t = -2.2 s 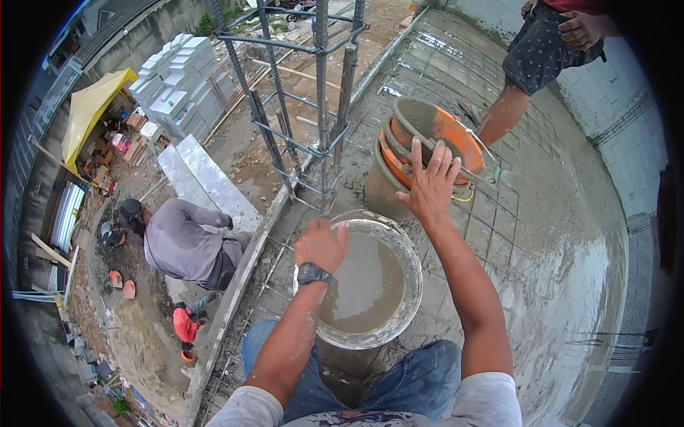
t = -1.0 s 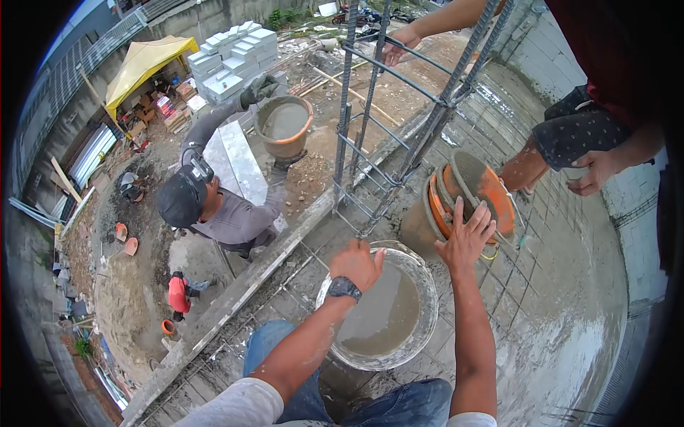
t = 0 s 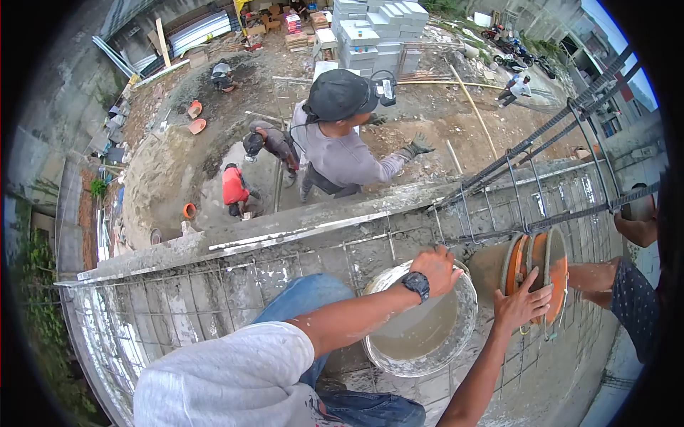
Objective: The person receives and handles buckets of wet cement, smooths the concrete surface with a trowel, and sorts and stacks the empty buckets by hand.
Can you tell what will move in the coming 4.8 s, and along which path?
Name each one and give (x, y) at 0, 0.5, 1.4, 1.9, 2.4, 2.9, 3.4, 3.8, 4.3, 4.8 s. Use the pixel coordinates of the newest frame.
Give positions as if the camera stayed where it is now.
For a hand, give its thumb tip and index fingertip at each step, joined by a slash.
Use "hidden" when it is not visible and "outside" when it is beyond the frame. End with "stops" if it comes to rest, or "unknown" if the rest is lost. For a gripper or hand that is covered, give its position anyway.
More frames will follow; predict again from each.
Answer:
stack of cement-coated orange buckets: (524, 272) (524, 272) (524, 272) (524, 272) (524, 272) (524, 272) (524, 278) (520, 281) (460, 398) outside
left hand: (459, 271)/(444, 261) (459, 272)/(445, 262) (466, 275)/(451, 265) (466, 276)/(451, 265) (467, 276)/(452, 265) (467, 277)/(453, 265) (470, 275)/(460, 259) (499, 296)/(494, 292) (488, 426)/(489, 416) unknown
right hand: (503, 294)/(541, 268) (502, 291)/(540, 266) (508, 296)/(544, 277) (507, 297)/(543, 277) (505, 292)/(541, 275) (518, 294)/(563, 277) (524, 307)/(555, 311) (524, 353)/(543, 349) outside unknown

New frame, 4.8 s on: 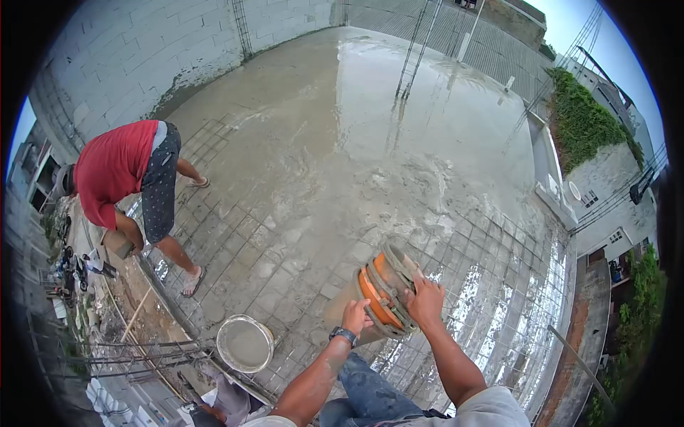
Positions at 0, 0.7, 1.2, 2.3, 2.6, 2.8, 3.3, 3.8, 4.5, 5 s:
stack of cement-coated orange buckets: (377, 296) outside outside outside stops
left hand: (367, 298)/(366, 305) outside outside unknown
right hand: (409, 291)/(416, 277) (425, 417)/(421, 402) outside unknown

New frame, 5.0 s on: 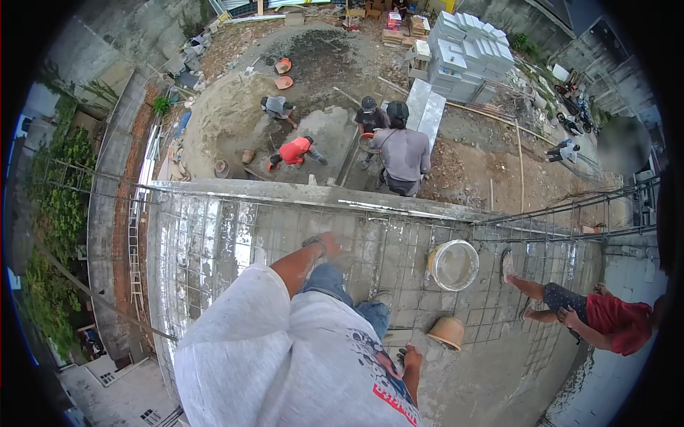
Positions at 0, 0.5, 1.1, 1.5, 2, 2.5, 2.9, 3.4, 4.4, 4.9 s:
left hand: (341, 247)/(332, 240) (361, 285)/(349, 279) (348, 289)/(337, 284) (348, 261)/(341, 253) (364, 250)/(360, 243) (384, 281)/(380, 272) (400, 299)/(400, 289) (409, 322)/(408, 312) (387, 290)/(387, 281) (389, 284)/(390, 275)
right hand: (408, 343)/(405, 345) (461, 346)/(459, 346) (444, 340)/(442, 342) (428, 351)/(424, 354) (389, 366)/(386, 370) (404, 383)/(397, 384) (396, 395)/(389, 395) (389, 397)/(384, 398) (390, 385)/(384, 386) (389, 382)/(383, 383)

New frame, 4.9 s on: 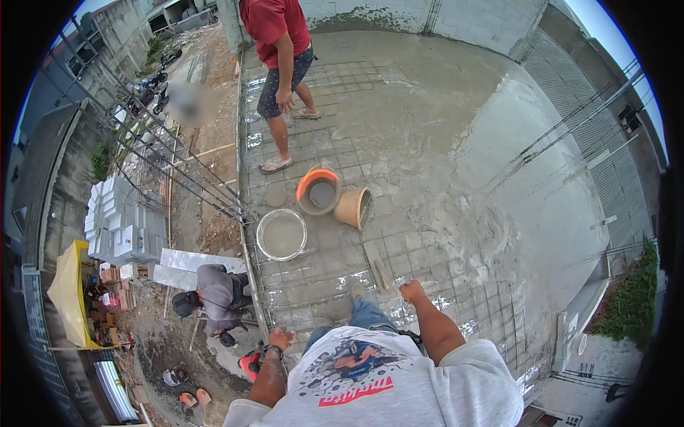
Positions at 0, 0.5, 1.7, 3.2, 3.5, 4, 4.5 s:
left hand: (293, 332)/(286, 331) (289, 337)/(281, 340) (295, 311)/(289, 317) (313, 236)/(305, 241) (307, 250)/(300, 256) stops
right hand: (398, 287)/(404, 287) (396, 293)/(401, 296) (398, 261)/(402, 266) (410, 215)/(412, 221) (404, 210)/(408, 217) (404, 225)/(406, 231) (408, 235)/(411, 240)

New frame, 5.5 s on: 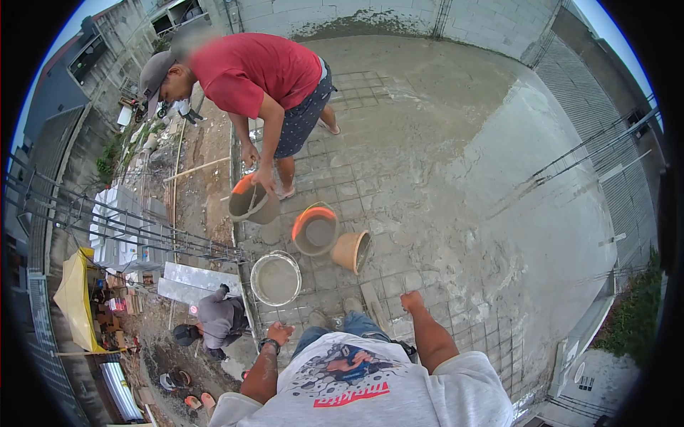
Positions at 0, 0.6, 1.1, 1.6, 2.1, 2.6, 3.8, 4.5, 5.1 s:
tan bucket: (352, 251) (352, 251) (352, 251) (352, 251) (353, 248) (365, 248) (344, 220) (329, 222) (315, 243)
nested orange buckets with yellow handles: (315, 231) (315, 231) (315, 231) (315, 231) (315, 231) (318, 230) (326, 236) (318, 235) (300, 254)
left hand: (295, 328)/(285, 329) (291, 327)/(283, 329) (283, 324)/(275, 329) (282, 308)/(276, 311) (338, 169)/(331, 157) (322, 197)/(313, 191) (327, 216)/(321, 221) (317, 225)/(303, 227) (298, 258)/(286, 258)
right hand: (401, 295)/(404, 299) (394, 293)/(397, 298) (383, 291)/(389, 297) (366, 294)/(373, 298) (352, 252)/(361, 256) (369, 245)/(373, 249) (333, 224)/(340, 225) (311, 237)/(318, 231) (326, 275)/(336, 265)

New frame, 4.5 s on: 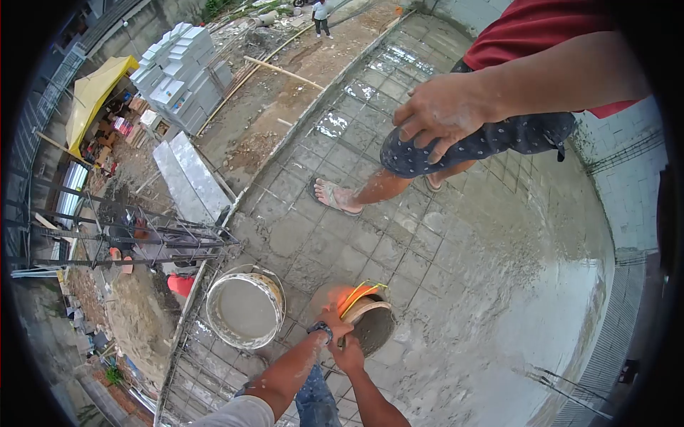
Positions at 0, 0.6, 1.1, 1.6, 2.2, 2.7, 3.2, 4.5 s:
tan bucket: (369, 325) (331, 391) (204, 414) outside outside outside outside outside
nested orange buckets with yellow handles: (340, 307) (294, 364) (186, 404) outside outside outside outside outside
left hand: (352, 329)/(331, 303) (286, 419)/(269, 385) outside/(167, 425) outside unknown
right hand: (330, 344)/(345, 336) outside outside outside outside outside outside outside

